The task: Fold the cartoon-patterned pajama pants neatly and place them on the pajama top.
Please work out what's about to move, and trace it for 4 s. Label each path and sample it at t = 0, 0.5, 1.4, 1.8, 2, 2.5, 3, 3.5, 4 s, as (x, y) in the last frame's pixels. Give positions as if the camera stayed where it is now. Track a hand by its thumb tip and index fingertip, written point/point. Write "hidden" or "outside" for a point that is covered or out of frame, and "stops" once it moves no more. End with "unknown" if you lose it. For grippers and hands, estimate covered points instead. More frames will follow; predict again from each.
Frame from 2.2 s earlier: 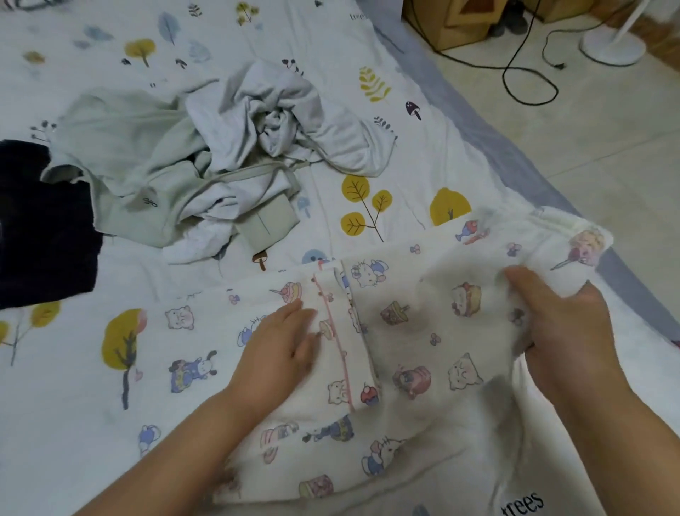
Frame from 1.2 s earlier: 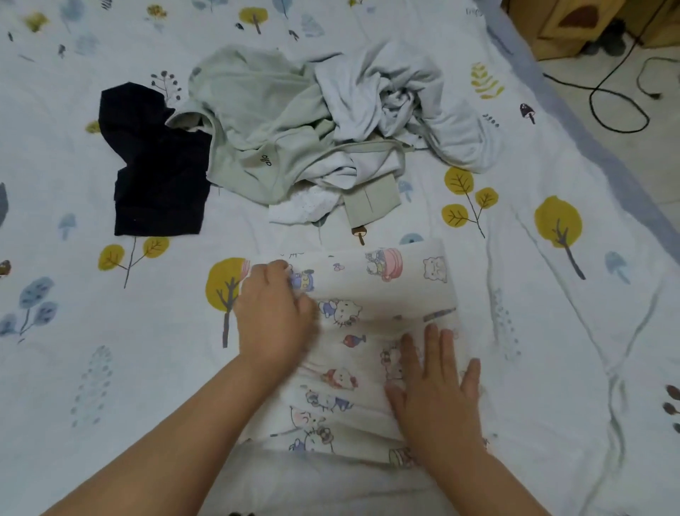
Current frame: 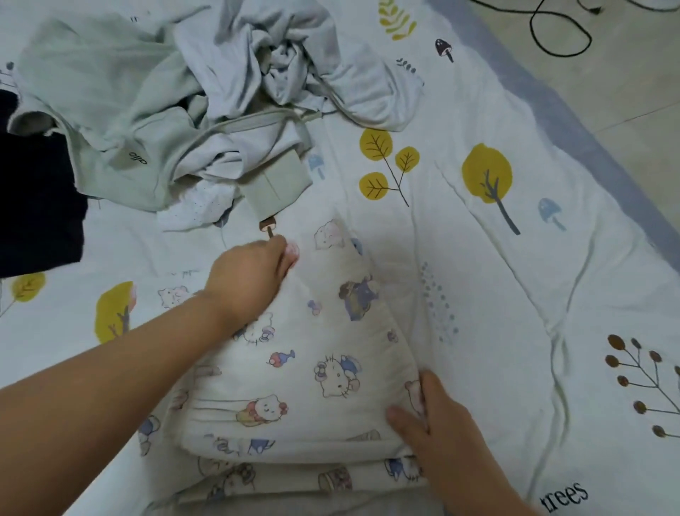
cartoon-patterned pajama pants: (303, 356) (290, 356) (275, 367) (218, 403) (75, 458) hidden hidden outside outside
left hand: (287, 243)/(270, 259) (291, 323)/(290, 278) (196, 350)/(178, 339) (111, 375)/(85, 344) outside unknown
right hand: (386, 400)/(395, 385) (310, 407)/(323, 344) (333, 320)/(339, 313) (297, 332)/(294, 319) (199, 351)/(190, 339) unknown

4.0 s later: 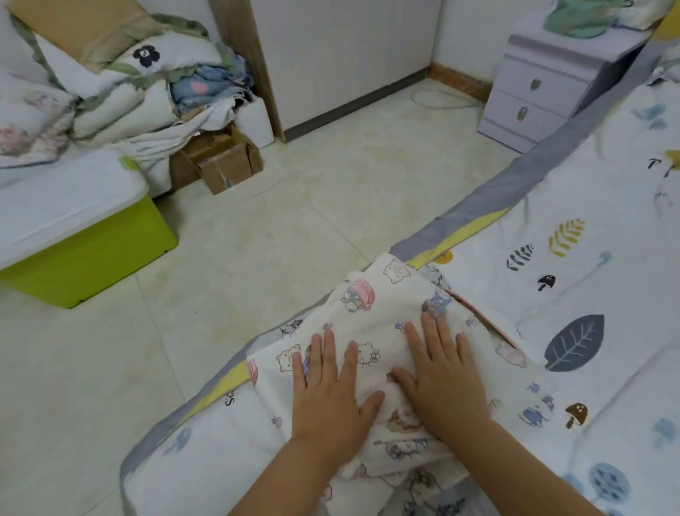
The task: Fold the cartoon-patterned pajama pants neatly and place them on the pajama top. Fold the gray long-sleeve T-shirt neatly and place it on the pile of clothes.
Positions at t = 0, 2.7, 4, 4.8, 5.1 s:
cartoon-patterned pajama pants: (372, 367) hidden hidden (335, 269) (335, 269)
left hand: (384, 386)/(354, 331) outside unknown

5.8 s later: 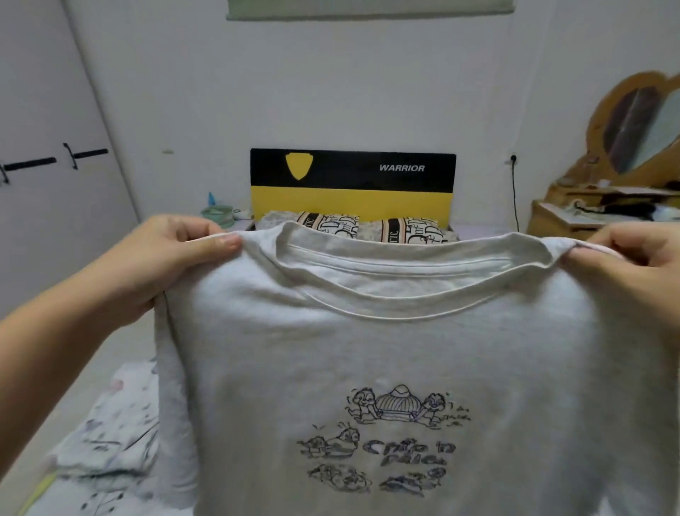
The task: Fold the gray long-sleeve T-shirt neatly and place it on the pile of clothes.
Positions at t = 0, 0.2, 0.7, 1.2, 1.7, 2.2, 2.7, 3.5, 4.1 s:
gray Chip 'n Dale T-shirt: (388, 404) (381, 429) (325, 420) (329, 423) (334, 445) (346, 452) (342, 456) (339, 468) (350, 476)
left hand: (251, 244)/(240, 261) (246, 263)/(234, 282) (267, 366)/(258, 373) (286, 372)/(278, 380) (302, 390)/(296, 389) (307, 390)/(302, 393) (265, 420)/(262, 419) (245, 415)/(237, 417) (371, 413)/(375, 404)
right hand: (562, 238)/(562, 259) (518, 262)/(528, 279) (396, 371)/(405, 379) (378, 372)/(382, 378) (379, 393)/(388, 393) (398, 403)/(406, 406) (413, 415)/(412, 417) (429, 428)/(432, 430) (437, 443)/(449, 450)

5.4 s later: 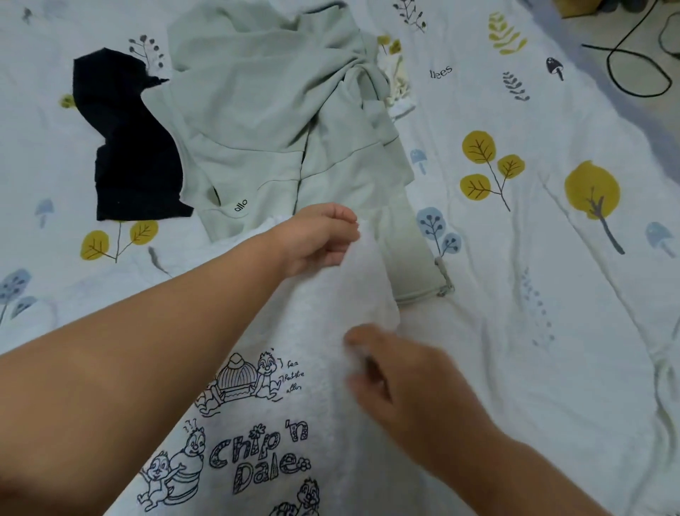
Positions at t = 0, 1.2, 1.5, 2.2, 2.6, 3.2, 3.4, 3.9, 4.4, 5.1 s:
gray Chip 'n Dale T-shirt: (266, 404) (278, 401) (269, 405) (281, 406) (276, 407) (254, 429) (254, 429) (208, 424) (163, 432) (279, 392)
left hand: (357, 237)/(351, 223) (357, 232)/(342, 213) (326, 296)/(325, 265) (371, 244)/(375, 241) (374, 307)/(379, 260) (217, 310)/(233, 300) (75, 361)/(95, 351) outside outside outside/(67, 429)
right hand: (347, 370)/(339, 345) (409, 358)/(434, 335) (421, 401)/(415, 389) (426, 334)/(434, 353) (358, 371)/(377, 330) (291, 349)/(286, 348) (187, 355)/(188, 353) (34, 339)/(27, 334) outside (108, 386)/(145, 352)

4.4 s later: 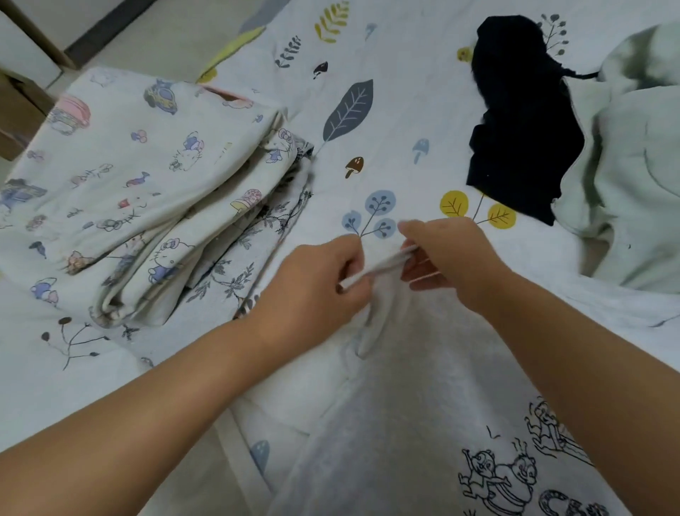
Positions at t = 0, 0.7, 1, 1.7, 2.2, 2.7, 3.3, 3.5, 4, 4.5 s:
gray Chip 'n Dale T-shirt: (457, 415) (516, 436) (529, 442) (508, 444) (499, 443) (504, 441) (479, 446) (479, 446) (467, 455) (467, 445)
left hand: (369, 272)/(349, 282) (377, 436)/(402, 360) (397, 417)/(390, 425) (397, 406)/(372, 408) (357, 346)/(349, 316) (407, 358)/(405, 298) (411, 444)/(424, 420) outside/(445, 481) outside outside
right hand: (399, 232)/(398, 254) (453, 351)/(474, 334) (484, 347)/(487, 347) (441, 267)/(464, 276) (424, 237)/(446, 203) (413, 300)/(418, 258) outside/(576, 493) outside outside outside

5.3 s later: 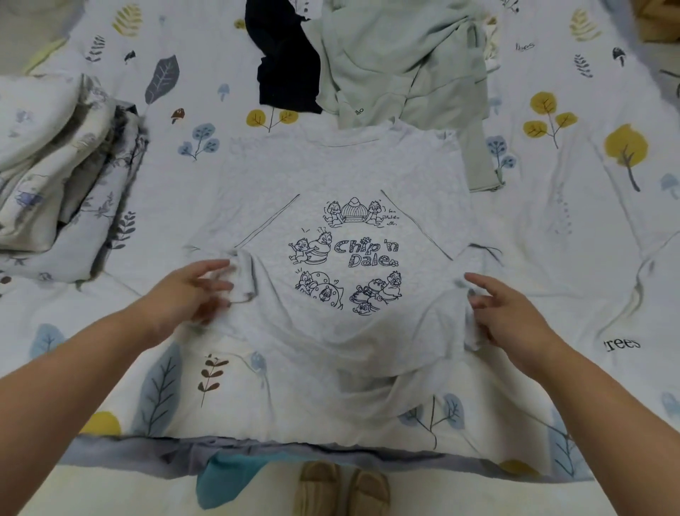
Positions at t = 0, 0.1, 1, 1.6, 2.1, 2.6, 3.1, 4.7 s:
gray Chip 'n Dale T-shirt: (345, 266) (347, 268) (349, 253) (354, 254) (348, 255) (351, 241) (353, 244) (351, 227)
left hand: (212, 299)/(232, 265) (209, 309)/(237, 258) (183, 216)/(179, 230) (175, 193)/(173, 207) (180, 153)/(180, 176) (194, 96)/(188, 110) (253, 169)/(236, 151) (366, 281)/(372, 253)
right hand: (478, 315)/(458, 276) (477, 318)/(450, 274) (480, 243)/(478, 253) (521, 211)/(512, 226) (502, 157)/(493, 167) (482, 107)/(498, 111) (429, 168)/(443, 144) (535, 249)/(543, 240)

